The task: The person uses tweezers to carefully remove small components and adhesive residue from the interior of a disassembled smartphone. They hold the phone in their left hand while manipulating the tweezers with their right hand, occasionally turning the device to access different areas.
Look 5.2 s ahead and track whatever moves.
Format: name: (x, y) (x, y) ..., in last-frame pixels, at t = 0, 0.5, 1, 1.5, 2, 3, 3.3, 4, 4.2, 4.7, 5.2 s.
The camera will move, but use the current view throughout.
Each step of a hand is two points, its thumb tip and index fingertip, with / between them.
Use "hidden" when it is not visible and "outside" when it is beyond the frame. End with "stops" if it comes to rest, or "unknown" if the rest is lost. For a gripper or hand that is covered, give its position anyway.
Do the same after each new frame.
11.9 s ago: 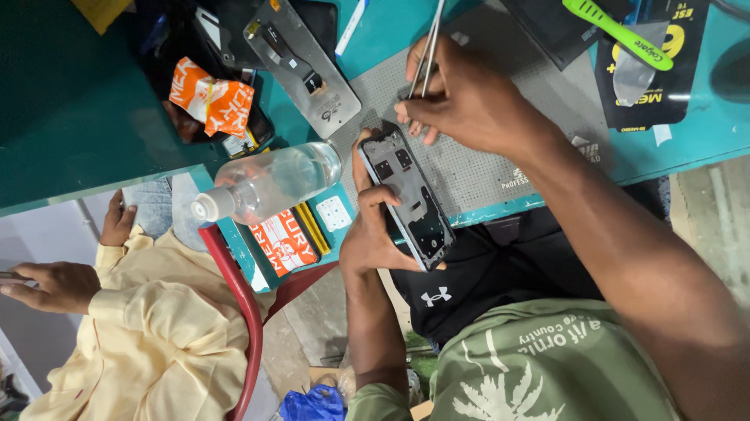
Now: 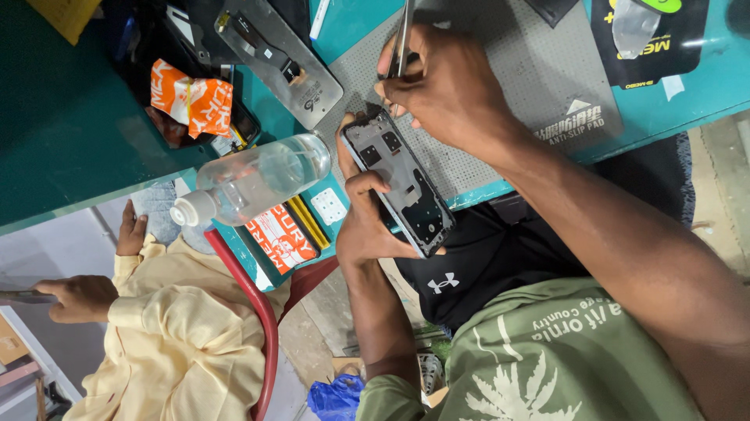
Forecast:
disassembled smartphone frame: hidden hidden hidden (402, 183) (393, 189) (385, 190) (389, 191) (383, 201) (385, 205) stops
metal tweezers: (403, 42) (401, 43) (405, 48) outside (473, 3) outside outside (450, 9) (436, 23) (409, 76) (421, 90)
right hand: (382, 85)/(387, 67) (378, 87)/(383, 67) (385, 77)/(388, 56) (428, 57)/outside (422, 83)/(458, 7) (424, 79)/(444, 2) (427, 79)/(441, 17) (405, 81)/(412, 39) (397, 87)/(401, 58) (378, 122)/(382, 103) (377, 120)/(378, 111)

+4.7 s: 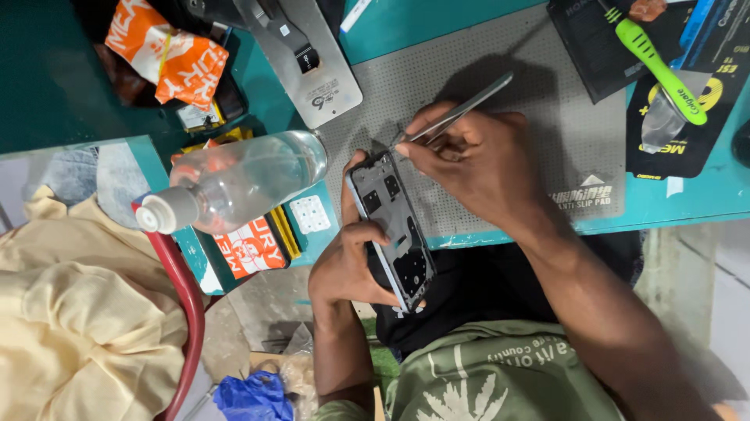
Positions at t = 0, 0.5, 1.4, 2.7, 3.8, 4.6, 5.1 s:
metal tweezers: (452, 113) (458, 130) (473, 139) (460, 117) (473, 123) stops
left hand: (417, 300)/(380, 229) (418, 300)/(375, 228) (422, 295)/(379, 220) (420, 296)/(377, 223) (419, 285)/(376, 215) (420, 274)/(377, 206) (423, 279)/(379, 212)

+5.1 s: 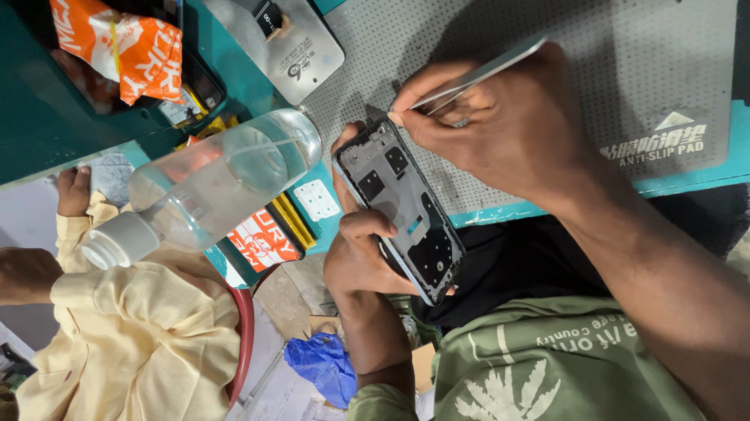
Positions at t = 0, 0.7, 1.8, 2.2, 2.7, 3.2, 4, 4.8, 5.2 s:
disassembled smartphone frame: (400, 210) (399, 211) (397, 225) (417, 267) (438, 305) (410, 378) (416, 382) outside outside
metal tweezers: (466, 80) (464, 85) (375, 91) (419, 163) (482, 237) (523, 234) (560, 318) (570, 373) outside
left hand: (442, 262)/(380, 195) (440, 252)/(377, 186) (437, 269)/(380, 228) (437, 346)/(394, 296) (444, 380)/(412, 333) outside/(373, 397) (371, 394)/(392, 293) outside outside
right hand: (401, 112)/(407, 106) (401, 113)/(406, 104) (401, 138)/(399, 124) (424, 176)/(444, 170) (416, 229)/(412, 223) (450, 272)/(441, 255) (476, 347)/(458, 329) (472, 391)/(473, 351) (497, 413)/(488, 348)

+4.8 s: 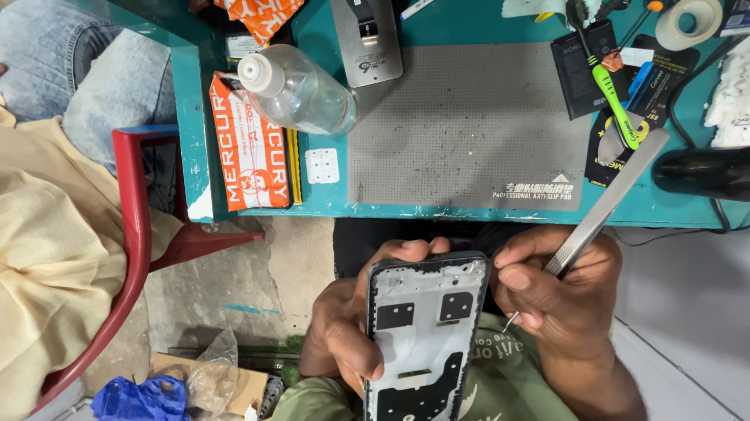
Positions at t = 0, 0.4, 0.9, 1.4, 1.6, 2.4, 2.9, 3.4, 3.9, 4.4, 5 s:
disassembled smartphone frame: (424, 346) (427, 339) (436, 252) (441, 213) (443, 205) (437, 201) (437, 198) (438, 206) (430, 208) stops
metal tweezers: (588, 227) (621, 236) (555, 251) (499, 188) (496, 182) (494, 192) (505, 187) (511, 195) (578, 227) (589, 214) (591, 207)
left hand: (368, 350)/(380, 372) (404, 369)/(370, 367) (435, 337)/(423, 255) (457, 277)/(441, 211) (458, 273)/(440, 202) (452, 266)/(435, 194) (453, 266)/(438, 193) (450, 276)/(434, 196) (441, 279)/(426, 197) (434, 276)/(422, 199) (433, 276)/(421, 200)
right hand: (516, 268)/(508, 256) (549, 257)/(531, 237) (503, 229)/(516, 201) (483, 181)/(490, 158) (490, 180)/(499, 154) (482, 194)/(494, 167) (488, 189)/(499, 160) (475, 161)/(482, 140) (535, 209)/(544, 191) (555, 204)/(554, 190) (517, 202)/(534, 180)

